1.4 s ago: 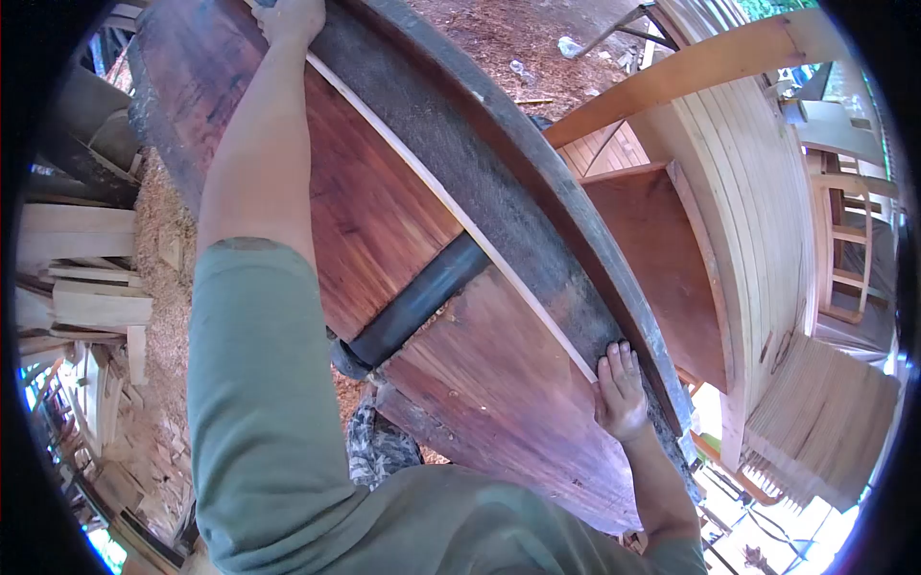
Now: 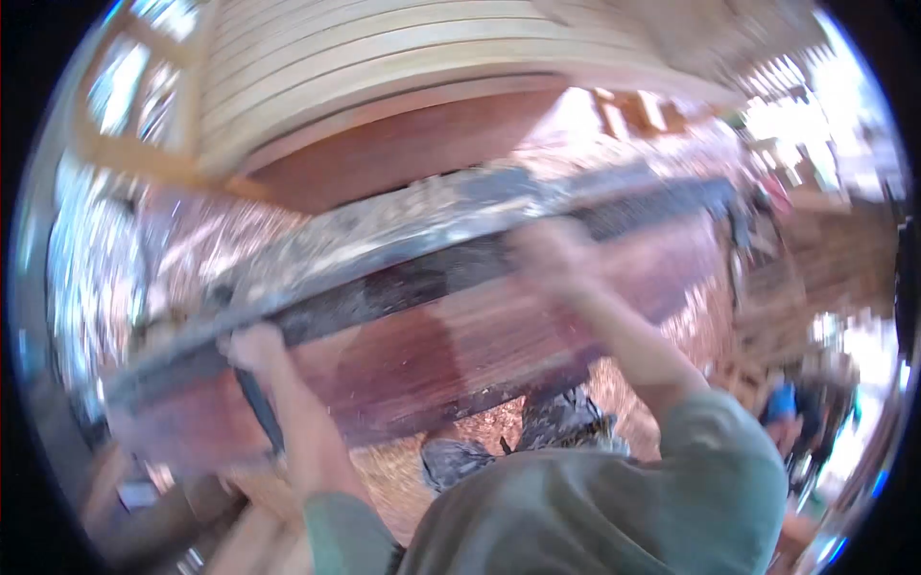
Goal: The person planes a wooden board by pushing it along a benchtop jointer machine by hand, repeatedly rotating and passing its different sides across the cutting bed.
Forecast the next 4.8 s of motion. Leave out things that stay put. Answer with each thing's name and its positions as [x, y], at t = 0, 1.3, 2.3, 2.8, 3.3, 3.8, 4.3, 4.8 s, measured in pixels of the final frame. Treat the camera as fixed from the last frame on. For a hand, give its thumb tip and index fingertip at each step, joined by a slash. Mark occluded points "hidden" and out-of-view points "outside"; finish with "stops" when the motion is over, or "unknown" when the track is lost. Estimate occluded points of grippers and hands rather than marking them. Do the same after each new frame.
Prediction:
long dark wooden board with pale edges: [446, 270] [296, 330] [248, 338] [226, 345] [223, 331] [254, 315] [292, 319] [266, 329]
left hand: [250, 321]/[238, 325] [215, 341]/[203, 346] [172, 360]/[166, 363] [160, 366]/[155, 367] [147, 371]/[146, 371] [204, 348]/[198, 349] [264, 320]/[251, 324] [258, 323]/[252, 326]
right hand: [507, 270]/[505, 262] [679, 200]/[682, 198] [635, 209]/[639, 213] [596, 215]/[603, 221] [601, 199]/[609, 203] [569, 204]/[579, 208] [601, 215]/[616, 225] [611, 226]/[630, 238]

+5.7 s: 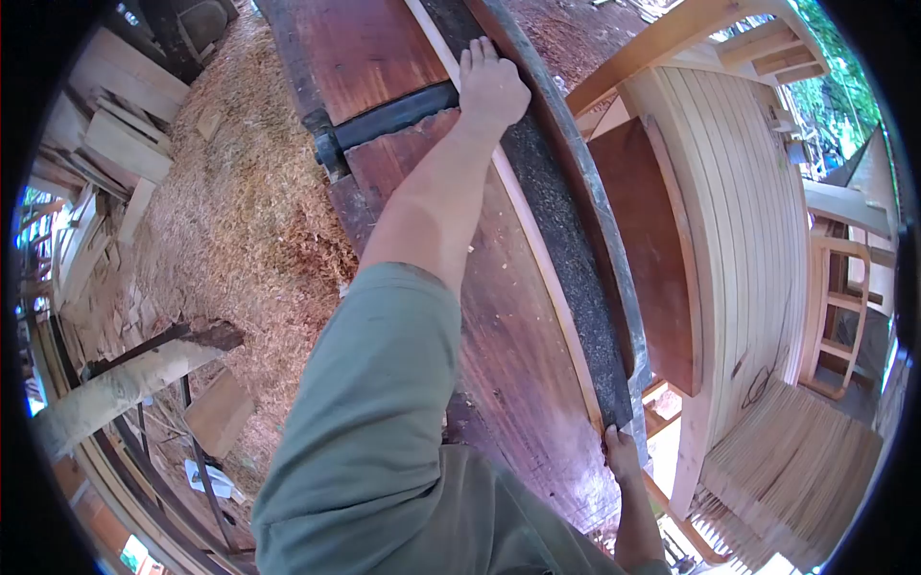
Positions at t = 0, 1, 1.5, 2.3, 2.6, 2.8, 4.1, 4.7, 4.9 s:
long dark wooden board with pale edges: [518, 137] [510, 115] [515, 111] [484, 63] [455, 58] [457, 27] [464, 41] [440, 8] [438, 10]
left hand: [513, 78]/[497, 60] [490, 43]/[476, 27] [488, 42]/[473, 27] outside outside outside outside outside outside
right hand: [611, 425]/[602, 448] [599, 405]/[594, 379] [594, 386]/[597, 371] [566, 319]/[580, 298] unknown

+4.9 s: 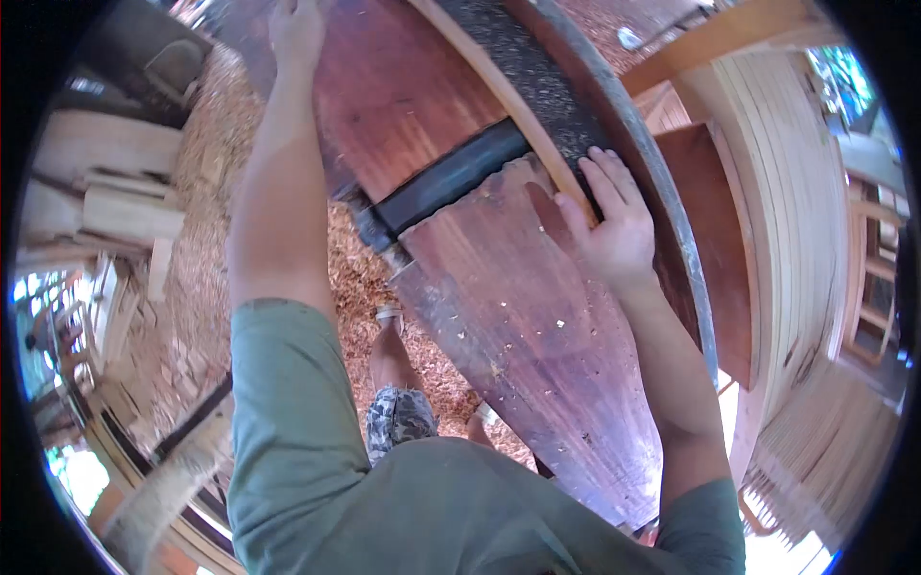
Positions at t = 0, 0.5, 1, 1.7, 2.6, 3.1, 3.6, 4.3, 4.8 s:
long dark wooden board with pale edges: [482, 29] [475, 20] outside outside outside outside outside outside outside
left hand: outside [277, 85]/[277, 104] [259, 90]/[283, 92] [268, 187]/[285, 180] [348, 499]/[344, 486] [415, 542]/[415, 535] [446, 554]/[448, 547] [508, 560]/[502, 543] outside/[653, 567]
right hand: [564, 199]/[585, 165] [555, 170]/[571, 143] [461, 28]/[475, 28] [354, 33]/outside [537, 560]/[481, 561] outside outside outside outside/[647, 550]

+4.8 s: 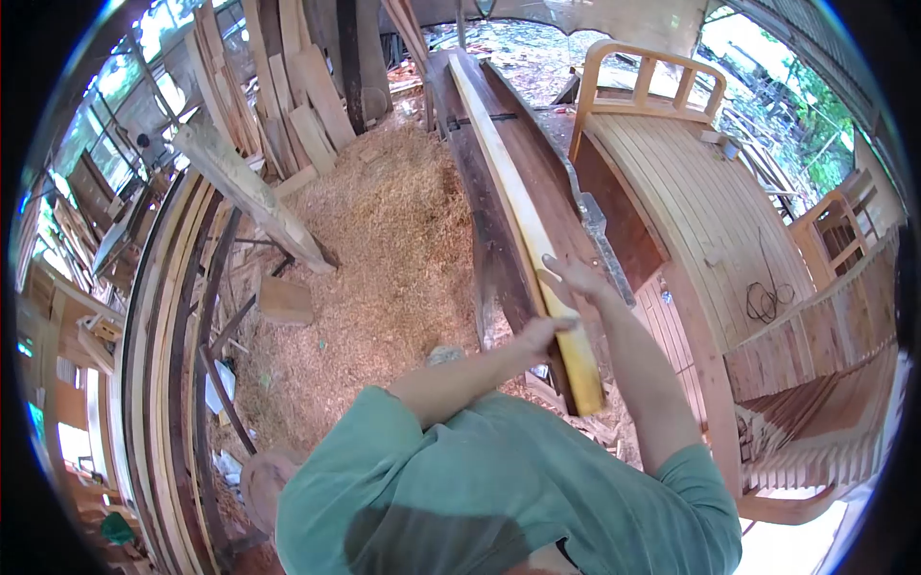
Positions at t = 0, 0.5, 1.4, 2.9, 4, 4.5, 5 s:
long dark wooden board with pale edges: [527, 223] [511, 193] [525, 188] [556, 192] [553, 190] [551, 187] [547, 178]
left hand: [574, 318]/[575, 325] [501, 255]/[498, 261] [531, 163]/[523, 168] [537, 138]/[529, 139] [534, 136]/[529, 138] [532, 133]/[527, 135] [530, 129]/[524, 129]
right hand: [546, 260]/[551, 265] [570, 367]/[572, 372] [559, 406]/[588, 379] [634, 337]/[657, 343] [625, 360]/[641, 350] [625, 355]/[640, 347] [619, 336]/[634, 328]

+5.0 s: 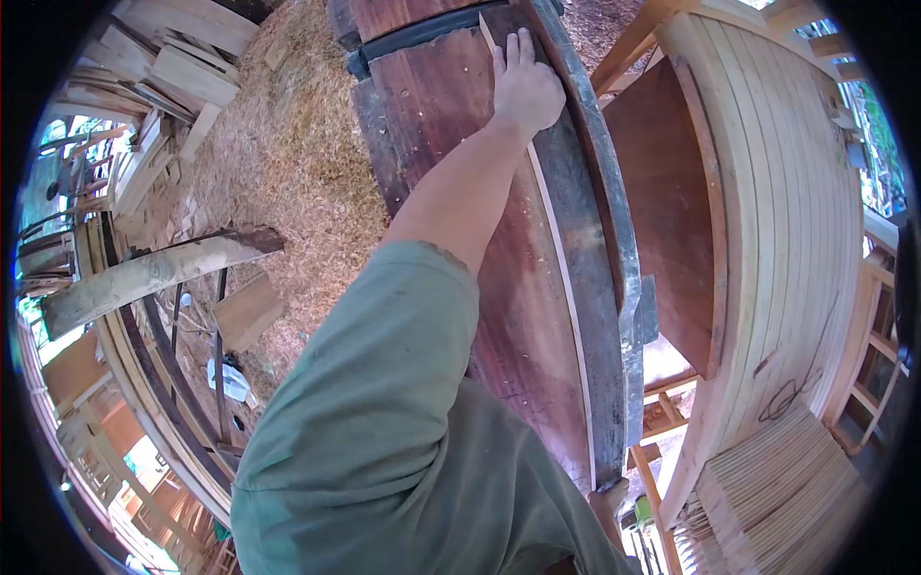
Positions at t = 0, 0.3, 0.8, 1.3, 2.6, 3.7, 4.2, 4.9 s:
long dark wooden board with pale edges: [578, 223] [569, 191] [561, 158] [564, 242] [600, 328] [601, 322] [598, 309] [599, 280]
left hand: [550, 76]/[535, 65] [538, 47]/[527, 38] [530, 27]/[516, 17] [538, 102]/[523, 98] [603, 348]/[580, 309] [603, 326]/[577, 282] [603, 314]/[574, 271] [595, 288]/[575, 243]
right hand: [597, 493]/[617, 481] [594, 481]/[618, 467] [594, 466]/[618, 450] [610, 469]/[614, 464] [601, 526]/[620, 517] [597, 524]/[619, 514] [599, 521]/[621, 511] [597, 513]/[620, 504]

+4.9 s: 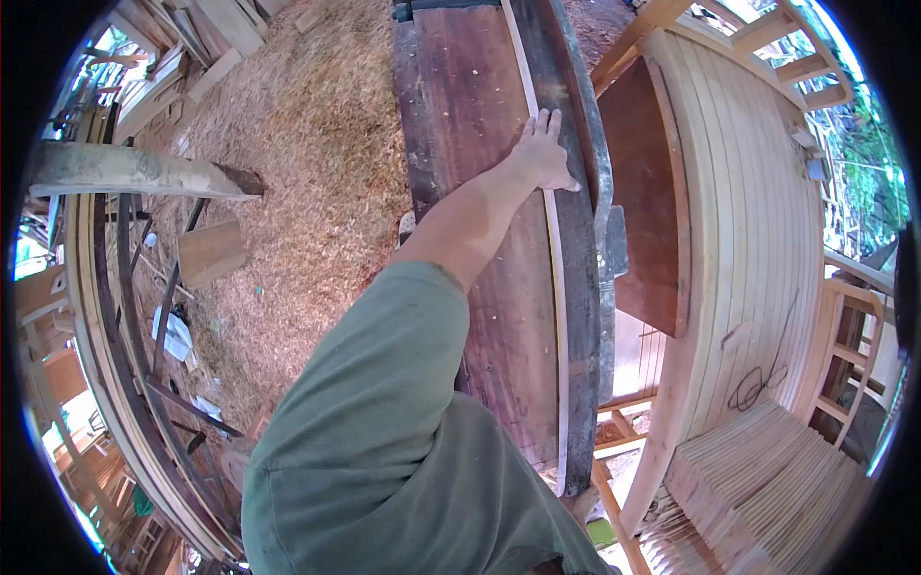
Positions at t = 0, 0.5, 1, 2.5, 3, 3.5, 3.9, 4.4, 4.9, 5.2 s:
long dark wooden board with pale edges: [573, 208] [571, 183] [568, 165] [573, 140] [566, 120] [549, 81] [547, 72] [542, 57] [538, 42] [534, 26]
left hand: [572, 189]/[555, 156] [568, 160]/[551, 128] [565, 134]/[542, 108] unknown
right hand: [560, 499]/[586, 489] [559, 486]/[591, 473] [563, 475]/[592, 462] [561, 442]/[595, 424] [563, 428]/[599, 409] [565, 413]/[598, 397] [562, 406]/[599, 389] [570, 391]/[598, 375] [566, 370]/[597, 355] [563, 352]/[599, 335]

